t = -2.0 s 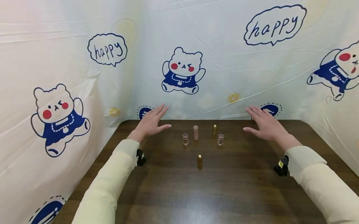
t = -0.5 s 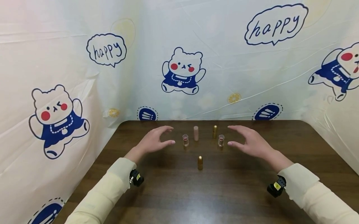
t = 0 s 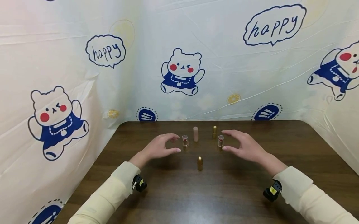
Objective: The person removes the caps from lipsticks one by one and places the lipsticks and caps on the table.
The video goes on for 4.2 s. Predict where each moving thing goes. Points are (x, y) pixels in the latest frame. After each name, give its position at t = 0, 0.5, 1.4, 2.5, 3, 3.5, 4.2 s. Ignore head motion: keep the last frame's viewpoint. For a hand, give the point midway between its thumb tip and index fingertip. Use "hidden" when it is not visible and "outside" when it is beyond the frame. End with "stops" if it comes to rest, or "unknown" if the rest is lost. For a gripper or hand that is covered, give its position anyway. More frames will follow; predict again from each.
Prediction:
left hand: (175, 145) (182, 157) (192, 166) (194, 169) (195, 168) (195, 167) (197, 166)
right hand: (218, 141) (210, 146) (201, 158) (194, 165) (195, 166) (195, 164) (198, 163)

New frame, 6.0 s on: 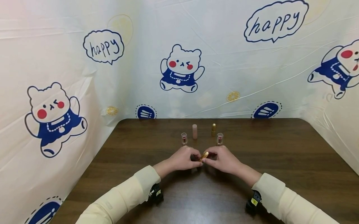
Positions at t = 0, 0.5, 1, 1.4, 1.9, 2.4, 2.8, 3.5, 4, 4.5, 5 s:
gold lipstick body: (201, 161) (200, 158) (199, 156) (196, 154) (193, 152) (188, 149) (182, 145) (169, 139) (162, 135) (159, 133) (157, 132)
gold lipstick cap: (205, 155) (207, 152) (210, 149) (214, 149) (221, 147) (228, 144) (235, 141) (244, 138) (249, 138) (254, 139) (260, 139)
left hand: (196, 164) (194, 163) (192, 162) (190, 159) (187, 158) (183, 155) (177, 151) (165, 144) (158, 140) (154, 138) (152, 137)
right hand: (198, 159) (200, 155) (202, 154) (206, 153) (213, 152) (222, 149) (228, 146) (237, 142) (243, 142) (248, 143) (254, 144)

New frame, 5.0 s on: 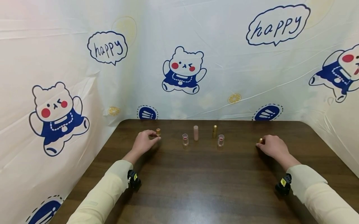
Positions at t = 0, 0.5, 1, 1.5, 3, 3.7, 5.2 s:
right hand: (255, 146) (259, 146) (259, 148) (259, 148) (255, 139) (235, 137) (214, 143)

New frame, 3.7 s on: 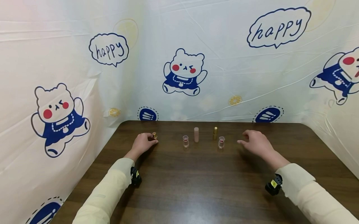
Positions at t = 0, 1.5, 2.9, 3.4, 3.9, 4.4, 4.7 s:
rose-gold lipstick body: (221, 146) (221, 145) (221, 146) (221, 148) (220, 150) (217, 152) (213, 154)
clear lipstick cap: (222, 140) (222, 140) (222, 141) (223, 141) (222, 142) (219, 145) (216, 147)
left hand: (150, 141) (149, 137) (164, 133) (169, 137) (175, 141) (181, 146) (185, 150)
right hand: (236, 139) (215, 144) (216, 145) (216, 145) (215, 146) (212, 148) (208, 149)

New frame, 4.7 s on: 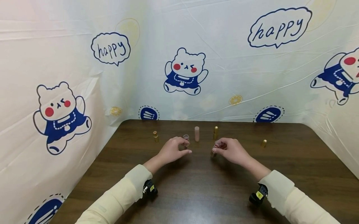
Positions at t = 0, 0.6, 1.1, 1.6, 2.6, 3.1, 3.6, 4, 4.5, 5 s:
rose-gold lipstick body: (214, 154) (208, 156) (206, 157) stops
clear lipstick cap: (217, 146) (212, 150) (209, 151) stops
left hand: (185, 149) (194, 154) (199, 157) (202, 159) stops
right hand: (209, 148) (205, 152) (203, 153) stops

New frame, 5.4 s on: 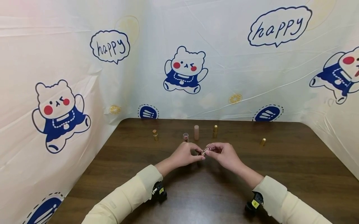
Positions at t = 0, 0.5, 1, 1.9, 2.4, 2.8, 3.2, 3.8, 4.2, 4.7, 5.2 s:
rose-gold lipstick body: (203, 154) (202, 153) (200, 152) (195, 148) (192, 146) (188, 145) (182, 142) (176, 140) (168, 137) (162, 137) (155, 136)
clear lipstick cap: (208, 150) (208, 149) (211, 147) (219, 143) (226, 139) (230, 137) (236, 134) (242, 131) (243, 131) stops
left hand: (199, 157) (198, 157) (194, 158) (189, 153) (186, 151) (182, 150) (176, 147) (171, 145) (164, 142) (157, 141) (149, 140)
right hand: (201, 151) (201, 151) (207, 146) (214, 143) (221, 138) (226, 136) (231, 135) (236, 132) (237, 133) (239, 133) (240, 135)

